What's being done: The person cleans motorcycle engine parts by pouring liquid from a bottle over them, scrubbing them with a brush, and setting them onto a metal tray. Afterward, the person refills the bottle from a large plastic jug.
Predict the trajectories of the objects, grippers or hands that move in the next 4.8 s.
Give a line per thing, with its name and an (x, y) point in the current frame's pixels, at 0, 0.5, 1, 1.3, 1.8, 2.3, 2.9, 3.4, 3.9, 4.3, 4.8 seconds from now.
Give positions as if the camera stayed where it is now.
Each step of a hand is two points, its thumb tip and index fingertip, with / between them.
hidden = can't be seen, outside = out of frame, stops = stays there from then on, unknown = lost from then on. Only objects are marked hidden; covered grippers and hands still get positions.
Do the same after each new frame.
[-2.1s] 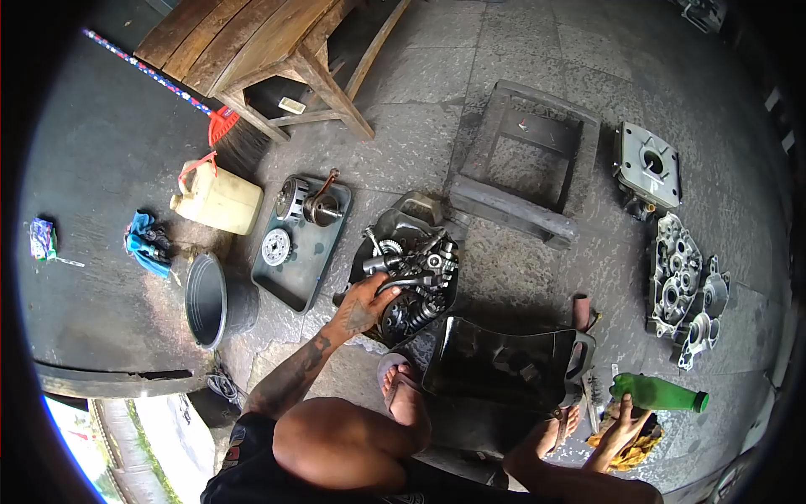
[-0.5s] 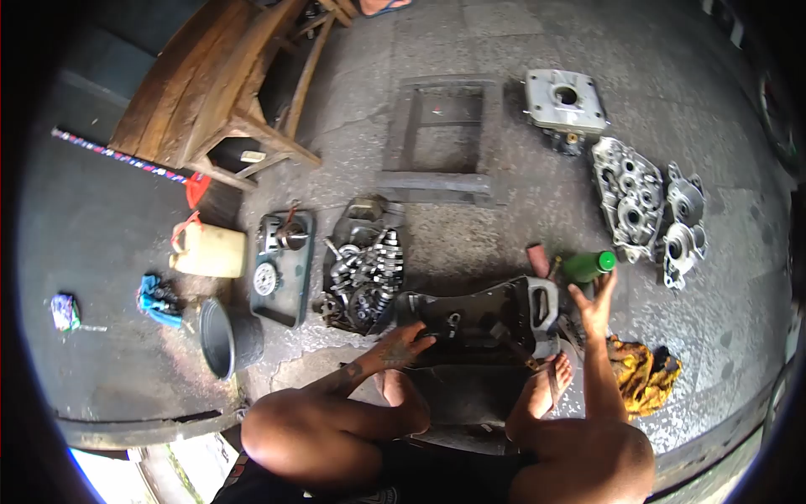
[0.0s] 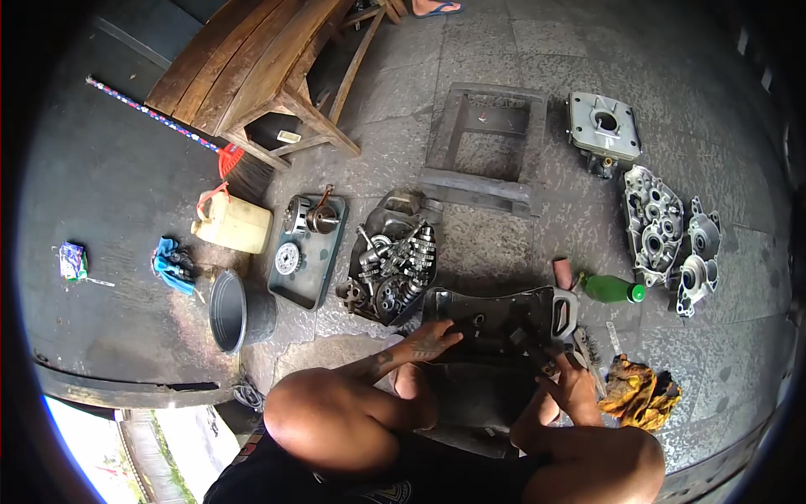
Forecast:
metal kick-start lever: (458, 328) (461, 331) (451, 332) (449, 345) (437, 332) (435, 322) (431, 311) (439, 296) (450, 312) (432, 317) (415, 311)
paintbrush with dark handle: (531, 349) (518, 322) (510, 327) (518, 321) (514, 324) (508, 332) (510, 330) (487, 312) (514, 322) (509, 338) (507, 342)
left hand: (467, 353)/(460, 346) (464, 340)/(456, 326) (461, 342)/(457, 332) (455, 363)/(459, 350) (457, 359)/(460, 351) (453, 353)/(461, 343) (424, 332)/(432, 317) (446, 301)/(445, 297) (462, 319)/(458, 315) (441, 323)/(440, 317) (427, 315)/(417, 312)
right hand: (544, 377)/(554, 350) (514, 316)/(516, 311) (506, 323)/(508, 314) (509, 318)/(512, 313) (508, 326)/(510, 319) (501, 332)/(503, 327) (506, 329)/(510, 324) (495, 310)/(489, 312) (512, 329)/(519, 318) (513, 336)/(517, 332) (506, 343)/(509, 344)

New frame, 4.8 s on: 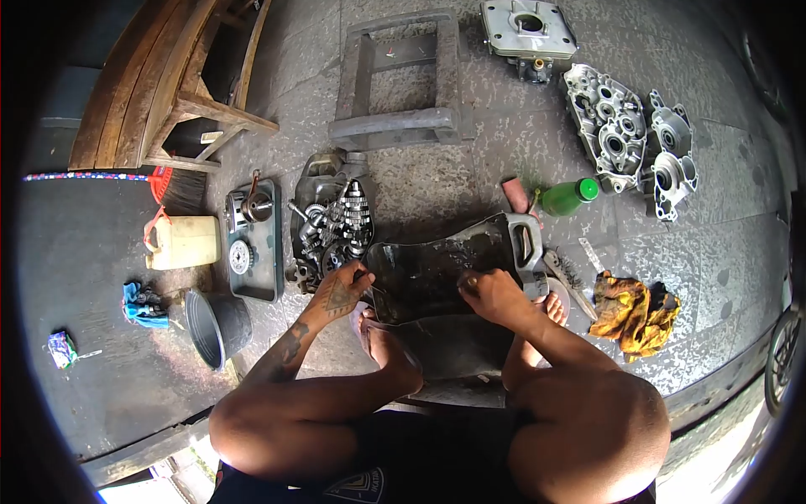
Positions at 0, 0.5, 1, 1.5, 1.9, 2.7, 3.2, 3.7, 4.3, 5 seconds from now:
green plastic bottle: (567, 197) (567, 197) (567, 197) (565, 199) (522, 223) (464, 309) (424, 321) (435, 319) (449, 340) (464, 340)
metal kick-start lever: (360, 276) (370, 280) (380, 290) (399, 271) (404, 270) (427, 267) (406, 271) (417, 280) (392, 264) (382, 284)
paintbrush with dark handle: (470, 283) (470, 260) (483, 245) (482, 284) stops
left hand: (373, 277)/(363, 276) (384, 281)/(375, 274) (393, 297)/(391, 281) (413, 287)/(422, 265) (426, 269)/(438, 263) (432, 265)/(447, 262) (415, 273)/(433, 272) (415, 268)/(428, 276) (396, 260)/(409, 279) (358, 248)/(379, 263)
right hand: (464, 288)/(469, 288) (467, 264)/(471, 260) (486, 253)/(485, 239) (548, 228)/(582, 200) (559, 255)/(560, 201) (550, 351)/(517, 277) (493, 355)/(453, 291) (498, 347)/(462, 289) (515, 355)/(486, 309) (523, 361)/(497, 312)

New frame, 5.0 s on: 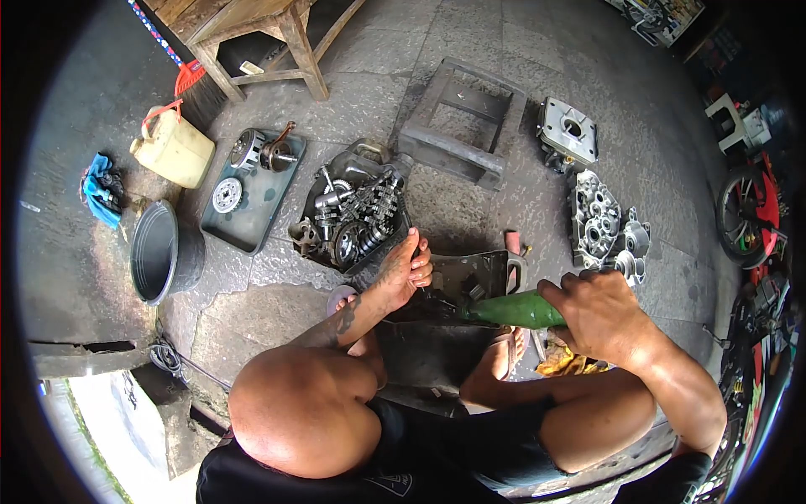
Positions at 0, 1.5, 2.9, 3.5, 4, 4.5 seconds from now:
green plastic bottle: (524, 310) (557, 288) hidden (573, 280) (590, 287) hidden
metal kick-start lever: (419, 267) (413, 219) hidden (296, 158) (305, 170) (304, 168)
right hand: (561, 329)/(554, 292) (541, 322)/(564, 292) unknown

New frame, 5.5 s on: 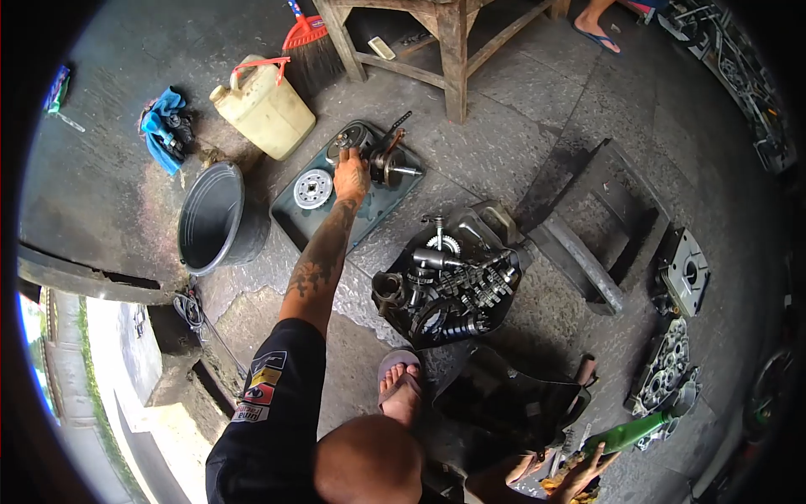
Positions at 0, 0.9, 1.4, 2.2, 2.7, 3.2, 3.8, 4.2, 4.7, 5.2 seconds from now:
green plastic bottle: hidden (624, 419) (614, 424) (609, 428) (616, 430) (614, 429) (573, 491) (567, 483) (603, 469) (595, 474)
transmission gear shaft with long spindle: (463, 277) (463, 277) (463, 277) (467, 265) (469, 259) (476, 315) (497, 410) (495, 410) stops
left hand: (365, 162)/(357, 150) (478, 275)/(478, 258) (468, 220)/(465, 208) (465, 292)/(471, 254) (464, 282)/(465, 257) (480, 269)/(495, 303) (509, 376)/(513, 408) (509, 380)/(513, 408) (514, 394)/(513, 417) (514, 392)/(513, 416)

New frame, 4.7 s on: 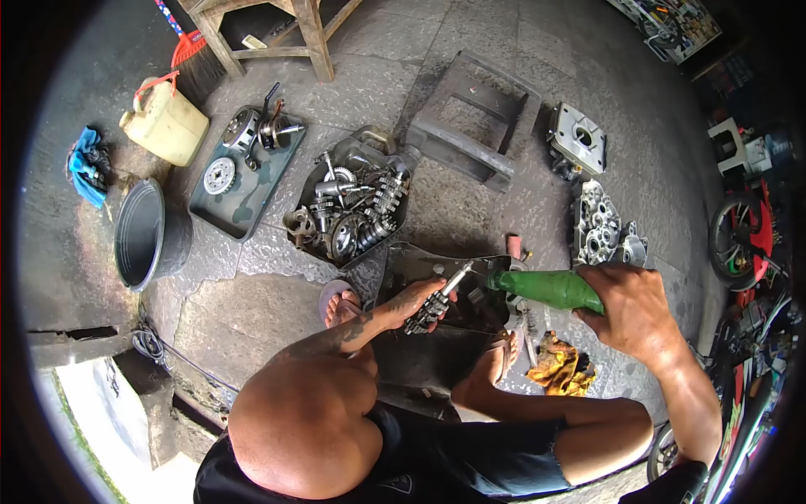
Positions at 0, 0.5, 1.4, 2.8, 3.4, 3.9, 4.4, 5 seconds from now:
green plastic bottle: (552, 289) (544, 293) (525, 311) (529, 303) (529, 319) (528, 321) (524, 326) (531, 309)
transmission gear shaft with long spindle: (432, 306) (431, 303) (435, 295) stops
left hand: (443, 275)/(453, 300) (442, 273)/(452, 299) (442, 266)/(456, 290) (427, 254)/(456, 282) (426, 251)/(451, 282) (429, 252)/(449, 280) (435, 253)/(451, 276) (442, 261)/(455, 287)
right hand: (587, 312)/(589, 277) (586, 315)/(587, 278) (570, 332)/(569, 296) (577, 325)/(574, 282) (574, 340)/(569, 300) (570, 341)/(566, 300) (571, 346)/(565, 309) (581, 333)/(577, 290)

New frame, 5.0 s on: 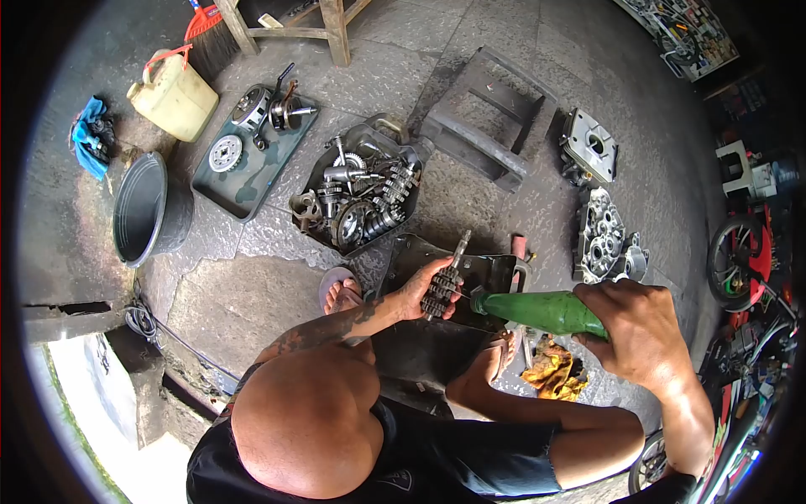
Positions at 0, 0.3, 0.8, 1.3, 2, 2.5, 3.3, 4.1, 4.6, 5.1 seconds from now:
green plastic bottle: (542, 311) (553, 310) (559, 315) (617, 313) (619, 307) (634, 294) (622, 305) (622, 321) (628, 315) (581, 307)
transmission gear shaft with long spindle: (442, 285) (444, 288) (447, 286) (489, 263) (446, 287) (256, 170) (267, 174) stops
transmission gear shaft with wide gears: (398, 184) (398, 184) (398, 184) (398, 184) (398, 184) (398, 184) (398, 184) (397, 176) (393, 150) (443, 244)
left hand: (449, 256)/(461, 283) (451, 259)/(465, 286) (457, 267)/(464, 289) (509, 278)/(493, 276) (458, 299)/(448, 288) (272, 172)/(255, 165) (313, 149)/(298, 141) (403, 196)/(386, 152) (387, 143)/(376, 123) (420, 197)/(454, 226)
right hand: (588, 339)/(588, 296) (596, 336)/(599, 292) (594, 344)/(602, 300) (623, 360)/(637, 313) (599, 342)/(616, 325) (592, 310)/(609, 294) (605, 338)/(613, 322) (607, 353)/(613, 334) (611, 346)/(615, 323) (616, 339)/(622, 294)

